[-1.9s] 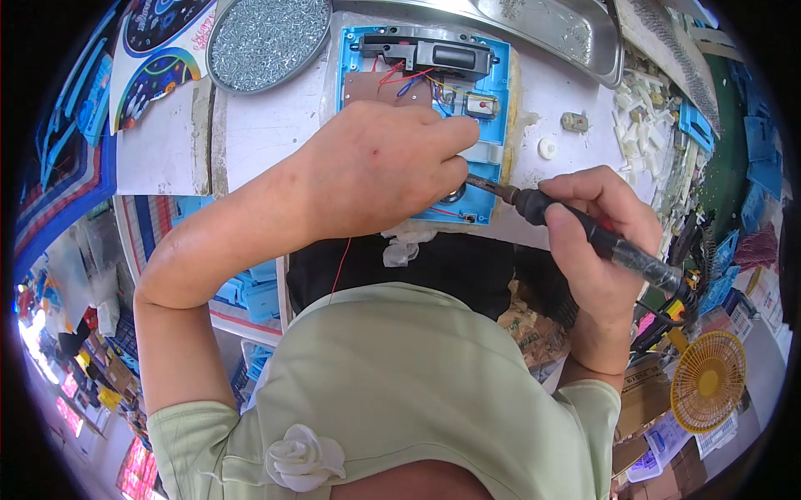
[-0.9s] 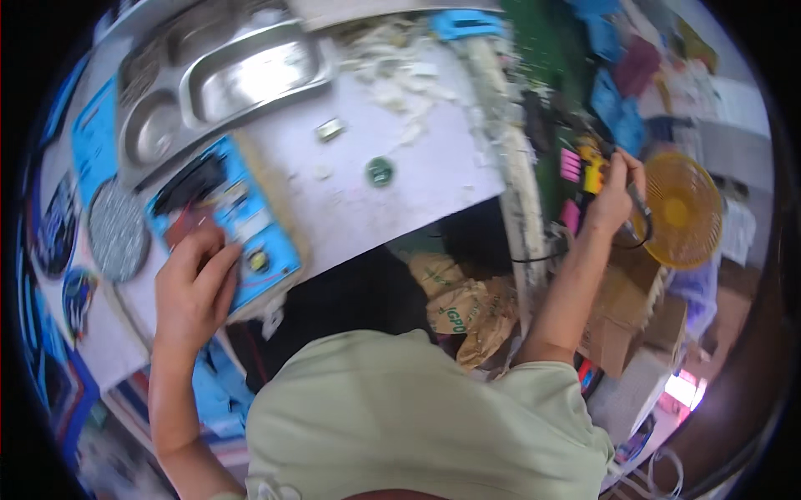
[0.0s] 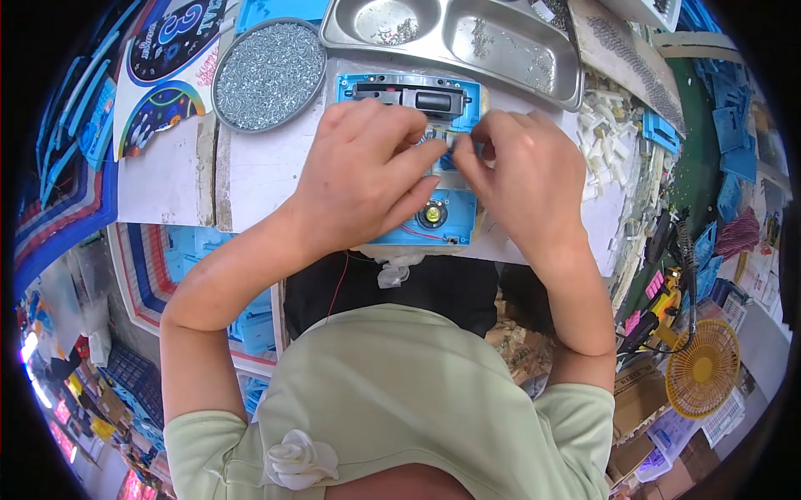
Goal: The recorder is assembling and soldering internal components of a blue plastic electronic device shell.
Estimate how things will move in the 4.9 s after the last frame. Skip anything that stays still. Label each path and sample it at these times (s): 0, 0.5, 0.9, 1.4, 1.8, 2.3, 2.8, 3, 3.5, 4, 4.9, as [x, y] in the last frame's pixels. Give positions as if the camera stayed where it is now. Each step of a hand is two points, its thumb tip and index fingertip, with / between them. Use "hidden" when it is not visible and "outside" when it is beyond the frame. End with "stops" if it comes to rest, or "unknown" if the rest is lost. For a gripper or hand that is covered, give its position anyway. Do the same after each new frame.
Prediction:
blue plastic back cover: hidden hidden hidden hidden hidden hidden [736, 159] [490, 64] [429, 142] [412, 149] [409, 154]
left hand: [418, 181]/[443, 153] [431, 162]/[445, 141] [436, 141]/[439, 131] [431, 133]/[426, 120] [412, 141]/[405, 122] [404, 134]/[394, 118] [457, 117]/[456, 79] [440, 81]/[451, 50] [398, 179]/[357, 78] [380, 190]/[336, 107] [289, 136]/[283, 110]
right hand: [465, 141]/[489, 148] [476, 147]/[489, 142] [469, 145]/[487, 152] [636, 82]/[633, 87] [702, 153]/[705, 155] [719, 198]/[721, 204] unknown

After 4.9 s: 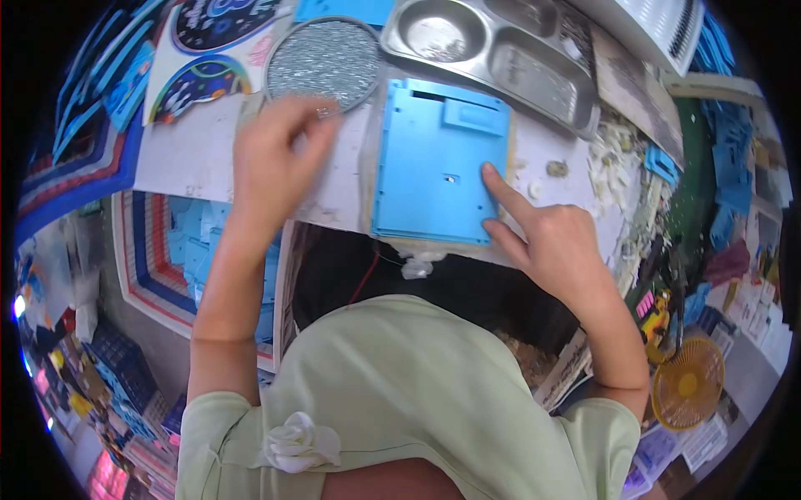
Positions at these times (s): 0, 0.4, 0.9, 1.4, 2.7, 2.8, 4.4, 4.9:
left hand: [336, 130]/[331, 105] [307, 78]/[300, 77] [333, 106]/[333, 102] [365, 124]/[357, 129] [353, 129]/[354, 121] [369, 141]/[372, 132] [315, 63]/[312, 58] [441, 206]/[447, 195]
right hand: [496, 226]/[489, 172] [397, 83]/[395, 70] [338, 48]/[353, 44] [511, 104]/[513, 98] [501, 157]/[508, 149] [500, 159]/[506, 152] unknown

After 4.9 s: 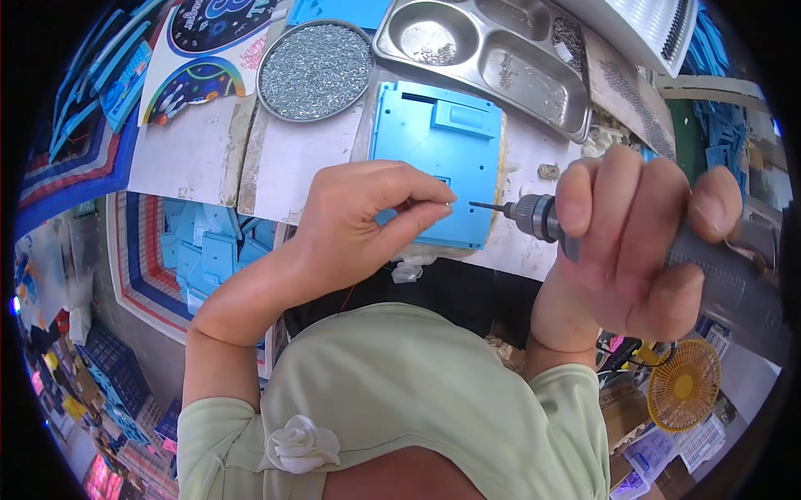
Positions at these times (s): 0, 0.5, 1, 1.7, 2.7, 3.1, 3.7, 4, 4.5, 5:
gray electric screwdriver: [682, 256] [669, 226] [616, 202] [670, 299] [626, 314] [577, 344] [598, 202] [564, 145] [497, 6] [550, 144]
left hand: [433, 208]/[439, 197] [424, 188]/[432, 180] [439, 198]/[454, 152] [462, 219]/[443, 224] [428, 203]/[424, 197] [427, 206]/[424, 200] [431, 214]/[429, 205] [429, 216]/[433, 204] [430, 218]/[437, 204] [423, 202]/[429, 187]
right hand: [675, 302]/[701, 214] [681, 310]/[713, 202] [633, 276]/[648, 155] [685, 325]/[712, 234] [568, 332]/[596, 273] [490, 328]/[524, 295] [538, 242]/[568, 231] [534, 191]/[556, 174] [554, 67]/[555, 59] [624, 329]/[618, 206]

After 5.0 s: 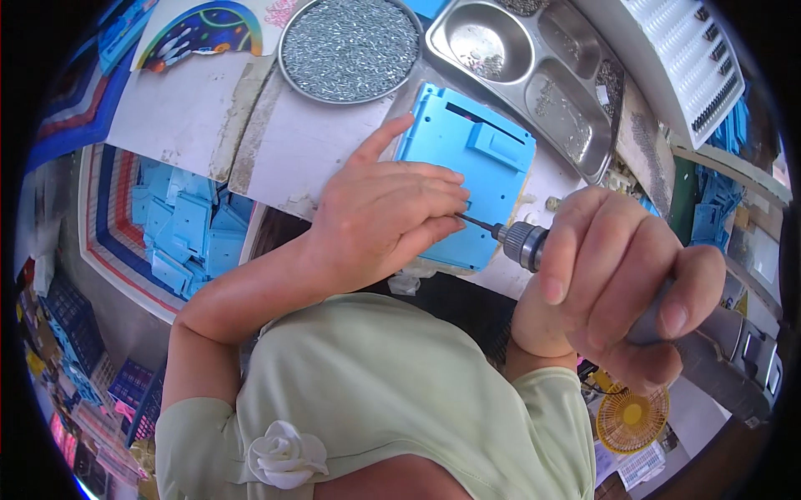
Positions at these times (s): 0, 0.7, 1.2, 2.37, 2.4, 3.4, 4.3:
gray electric screwdriver: [663, 312] [637, 91] [589, 45] [563, 290] [551, 293] [557, 351] [642, 360]
left hand: [442, 220]/[454, 209] [347, 62]/[338, 59] [351, 55]/[332, 54] [349, 63]/[337, 58] [348, 62]/[335, 59] [382, 222]/[389, 211] [415, 180]/[437, 169]
right hand: [636, 413]/[665, 336] [567, 38]/[558, 9] [483, 28]/[490, 34] [479, 306]/[494, 203] [454, 298]/[479, 206] [503, 410]/[496, 300] [629, 388]/[660, 324]

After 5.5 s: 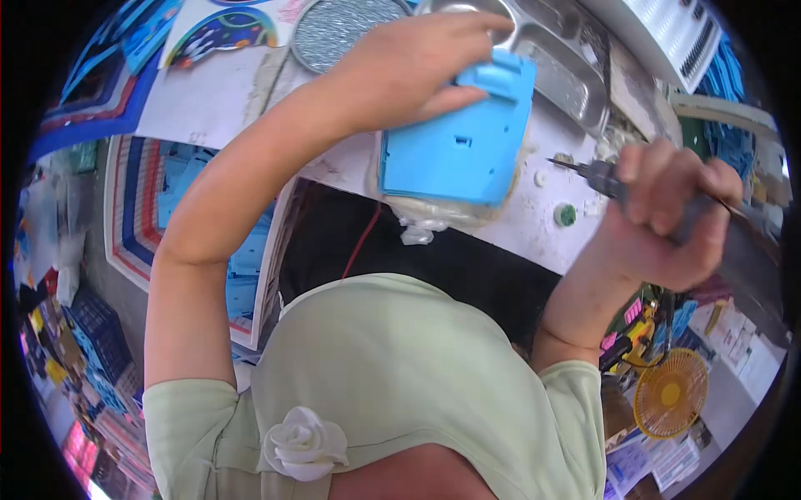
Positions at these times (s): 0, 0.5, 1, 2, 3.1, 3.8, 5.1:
blue device shell with circuit board: [456, 135] [213, 231] hidden hidden hidden hidden hidden
blue plastic back cover: [456, 129] [212, 229] hidden hidden hidden hidden hidden
gray electric screwdriver: [701, 225] [702, 171] [704, 146] [703, 65] stops
blue device shell with circuit board: hidden hidden outside [459, 90] [452, 134] stops
left hand: [451, 80]/[455, 52] [211, 261]/[222, 262] outside [380, 158]/[400, 133] [430, 250]/[455, 227] [359, 251]/[365, 239] [373, 213]/[377, 201]
right hand: [711, 232]/[706, 173] [705, 153]/[694, 114] [689, 111]/[678, 77] [558, 59]/[471, 38] [455, 278]/[449, 262] [388, 216]/[396, 194] unknown

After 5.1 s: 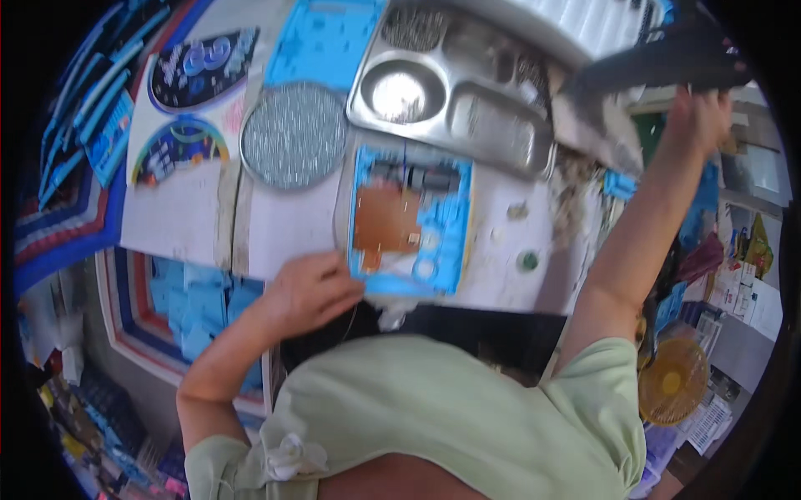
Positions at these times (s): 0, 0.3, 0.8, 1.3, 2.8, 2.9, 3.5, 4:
white plastic plunger button: hidden hidden hidden hidden [491, 306] [495, 306] [502, 281] [447, 244]
small metal spring: hidden hidden hidden hidden [451, 250] [455, 246] [476, 268] hidden
left hand: [354, 300]/[355, 290] [350, 296]/[358, 285] [350, 295]/[357, 285] [396, 174]/[393, 160] [444, 264]/[450, 254] [449, 255]/[454, 240] [441, 238]/[440, 232] [405, 222]/[408, 216]
right hand: [691, 69]/[690, 55] [450, 268]/[447, 255] [449, 271]/[446, 259] [568, 249]/[576, 236] [486, 324]/[487, 291] [491, 324]/[493, 290] [496, 297]/[511, 272] [459, 258]/[463, 242]

